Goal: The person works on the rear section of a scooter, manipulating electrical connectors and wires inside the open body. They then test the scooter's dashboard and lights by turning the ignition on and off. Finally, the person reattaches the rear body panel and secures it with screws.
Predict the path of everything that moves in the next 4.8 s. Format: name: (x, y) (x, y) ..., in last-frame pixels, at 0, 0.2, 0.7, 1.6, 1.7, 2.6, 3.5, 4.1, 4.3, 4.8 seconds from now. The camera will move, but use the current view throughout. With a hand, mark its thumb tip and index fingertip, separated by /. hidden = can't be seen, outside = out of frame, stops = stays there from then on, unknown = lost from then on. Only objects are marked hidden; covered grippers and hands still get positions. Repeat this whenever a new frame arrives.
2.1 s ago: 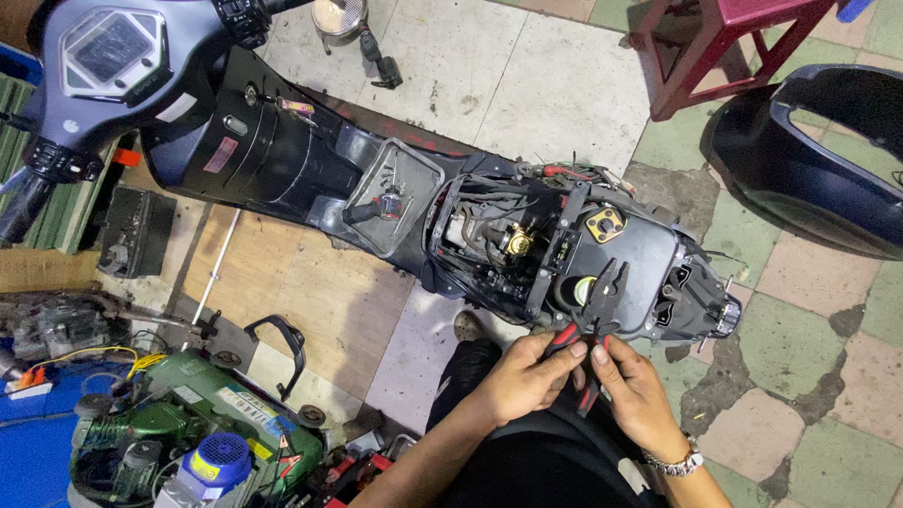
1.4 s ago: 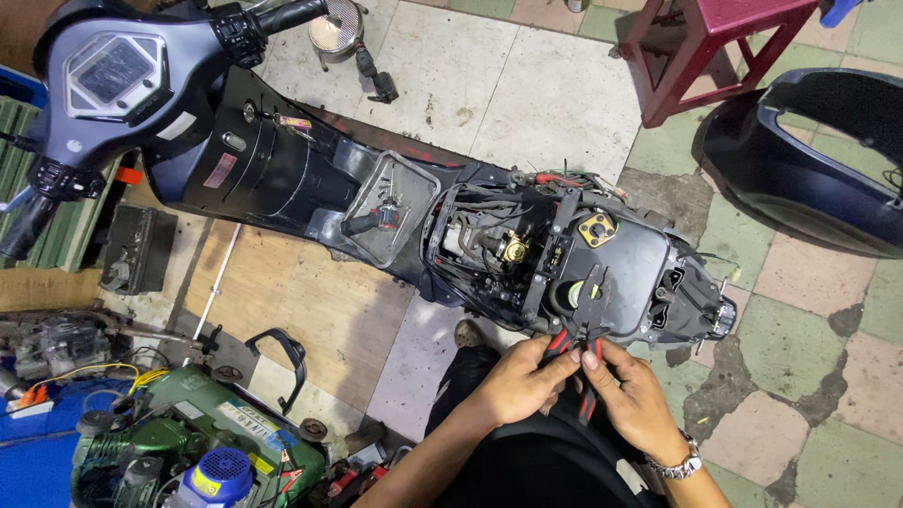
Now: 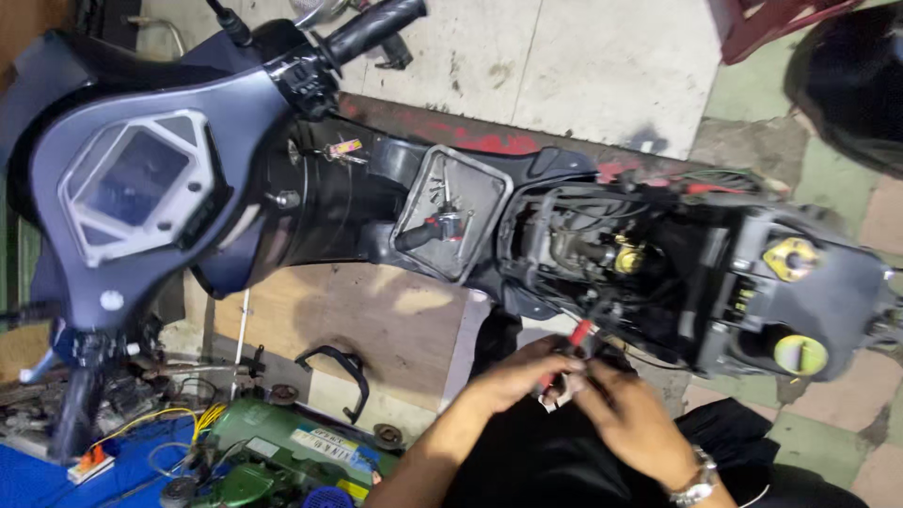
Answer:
red-handled pliers: (571, 353) (479, 284) (468, 230) (473, 250) stops
dark blue rear body panel: (854, 92) (854, 92) (854, 92) (854, 92) (854, 92) (854, 92) (854, 92) outside outside outside
left hand: (572, 362)/(579, 357) (489, 295)/(486, 314) (477, 256)/(457, 239) (562, 352)/(560, 347) (599, 382)/(594, 375) outside outside outside/(902, 139) outside outside
right hand: (572, 386)/(579, 374) (470, 343)/(484, 339) (465, 331)/(478, 325) (660, 449)/(668, 429) (720, 487)/(734, 471) outside outside outside outside outside

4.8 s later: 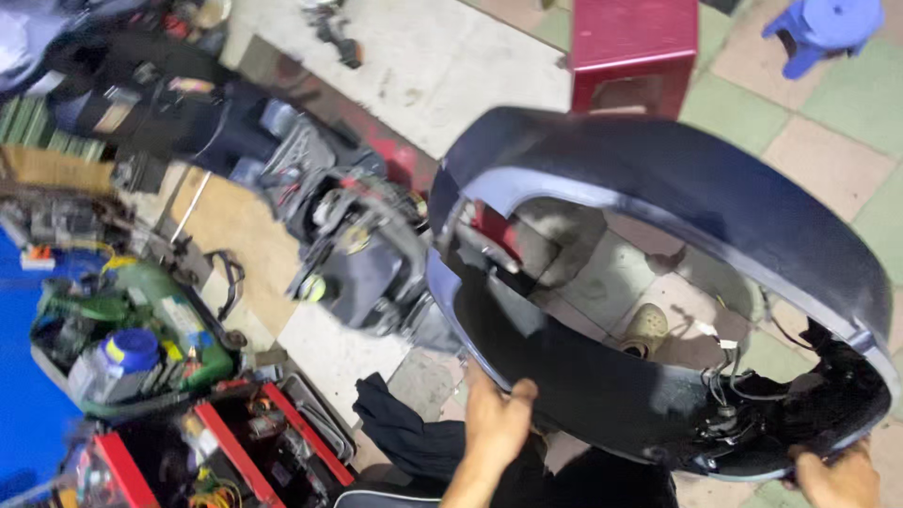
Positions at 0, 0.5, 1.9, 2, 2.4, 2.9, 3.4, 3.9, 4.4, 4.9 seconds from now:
dark blue rear body panel: (656, 289) (363, 357) (263, 293) (259, 294) (284, 295) (344, 272) (347, 260) (349, 256) stops
black tail light wires with white connectors: (721, 347) outside (424, 372) (420, 382) (440, 391) (390, 365) (396, 336) (403, 342) (399, 328) hidden
left hand: (525, 385)/(484, 335) outside/(75, 501) (434, 399)/(461, 399) (430, 405)/(464, 403) (441, 408)/(465, 409) (404, 366)/(411, 362) (408, 352)/(414, 351) (421, 361)/(426, 360) (419, 350)/(421, 347) (401, 332)/(401, 333)
right hand: (798, 446)/(828, 414) outside/(607, 459) (318, 449)/(369, 404) (319, 444)/(368, 400) (347, 441)/(402, 400) (416, 379)/(457, 341) (413, 357)/(451, 319) (416, 355)/(456, 319) (429, 328)/(473, 301) (393, 343)/(407, 298)

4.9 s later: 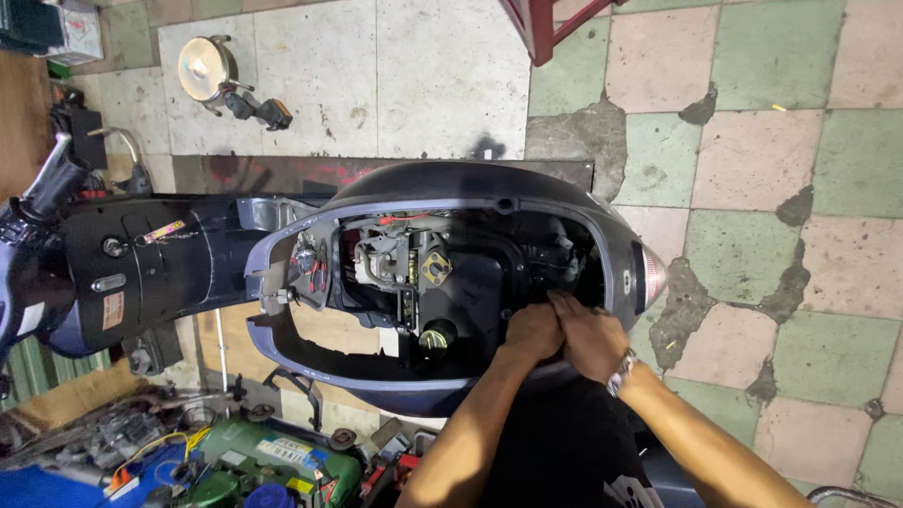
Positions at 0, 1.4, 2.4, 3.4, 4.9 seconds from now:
black tail light wires with white connectors: hidden (532, 294) (533, 292) (531, 289) (564, 260)
green harness wires with white connectors: hidden hidden hidden (513, 238) (484, 255)
left hand: (555, 325)/(550, 326) (493, 192)/(491, 178) (497, 208)/(497, 196) (522, 244)/(511, 242) (480, 358)/(474, 331)
right hand: (570, 339)/(551, 286) (551, 313)/(558, 310) (548, 310)/(554, 297) (549, 309)/(553, 299) (560, 264)/(555, 262)

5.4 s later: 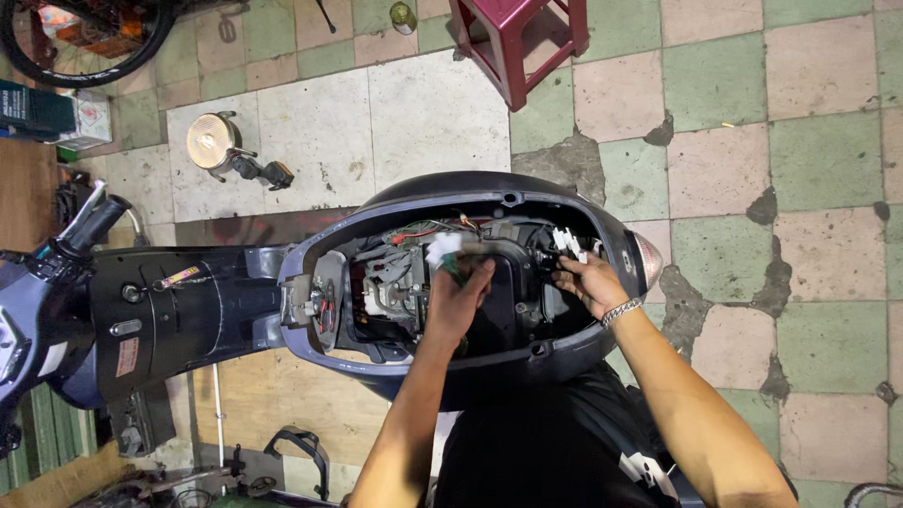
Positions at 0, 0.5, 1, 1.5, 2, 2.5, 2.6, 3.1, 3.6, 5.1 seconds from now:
black tail light wires with white connectors: (569, 246) (578, 250) (582, 242) (587, 255) (586, 245) (572, 249) stops
green harness wires with white connectors: (446, 251) (471, 263) (532, 220) (545, 224) (546, 232) (491, 224) (492, 225) (501, 231) (494, 230) (520, 241)
left hand: (494, 269)/(493, 268) (489, 278)/(477, 285) (533, 240)/(523, 236) (557, 232)/(555, 234) (547, 259)/(536, 239) (509, 236)/(521, 239) (507, 239)/(526, 243) (510, 242)/(507, 228) (504, 239)/(508, 234) (540, 255)/(536, 248)
right hand: (565, 257)/(563, 256) (585, 250)/(571, 257) (587, 242)/(574, 255) (570, 252)/(562, 264) (571, 237)/(557, 245) (555, 248)/(551, 259) (552, 251)/(549, 263) (563, 252)/(555, 253) stops

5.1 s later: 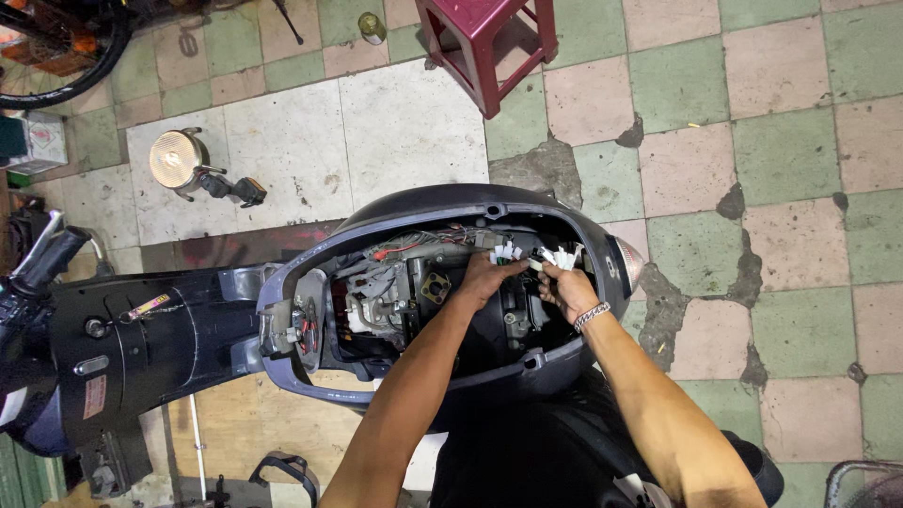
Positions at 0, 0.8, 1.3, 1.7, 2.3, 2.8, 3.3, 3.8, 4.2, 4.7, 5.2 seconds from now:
left hand: (527, 267)/(521, 259) (524, 274)/(517, 265) (533, 269)/(531, 265) (519, 268)/(515, 264) (494, 254)/(501, 247) (515, 263)/(510, 250) (518, 257)/(514, 251) stops
right hand: (546, 265)/(540, 269) (539, 269)/(539, 277) (534, 274)/(533, 283) (539, 266)/(537, 273) (556, 251)/(552, 252) (555, 249)/(549, 254) (553, 252)/(550, 253) (554, 255)/(547, 257) stops

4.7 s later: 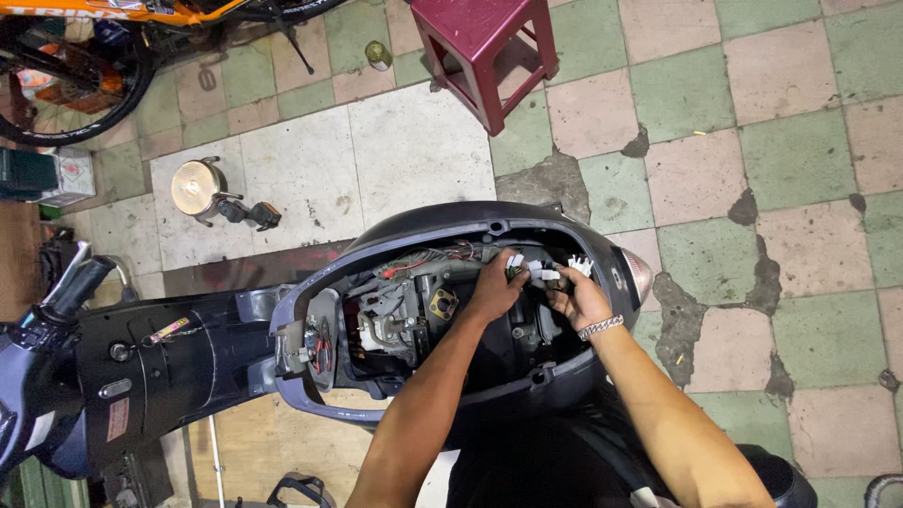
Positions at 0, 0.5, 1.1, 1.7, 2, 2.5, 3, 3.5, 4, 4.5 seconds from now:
black tail light wires with white connectors: (574, 268) (570, 268) (574, 267) (565, 272) (555, 273) (552, 275) (560, 273) (557, 280) (567, 267) (566, 266)
green harness wires with white connectors: (518, 264) (520, 265) (516, 266) (520, 271) (499, 260) (517, 274) (519, 273) (513, 274) (514, 265) (506, 262)
left hand: (527, 273)/(519, 261) (528, 274)/(521, 261) (524, 279)/(521, 271) (534, 287)/(532, 277) (515, 266)/(512, 261) (539, 283)/(536, 263) (543, 283)/(539, 272) (533, 282)/(531, 275) (513, 274)/(517, 265) (510, 271)/(511, 263)
right hand: (563, 268)/(556, 274) (559, 271)/(553, 276) (556, 270)/(552, 269) (546, 277)/(544, 283) (546, 284)/(539, 280) (543, 286)/(538, 289) (557, 287)/(552, 283) (541, 285)/(541, 291) (562, 266)/(559, 272) (561, 266)/(558, 271)

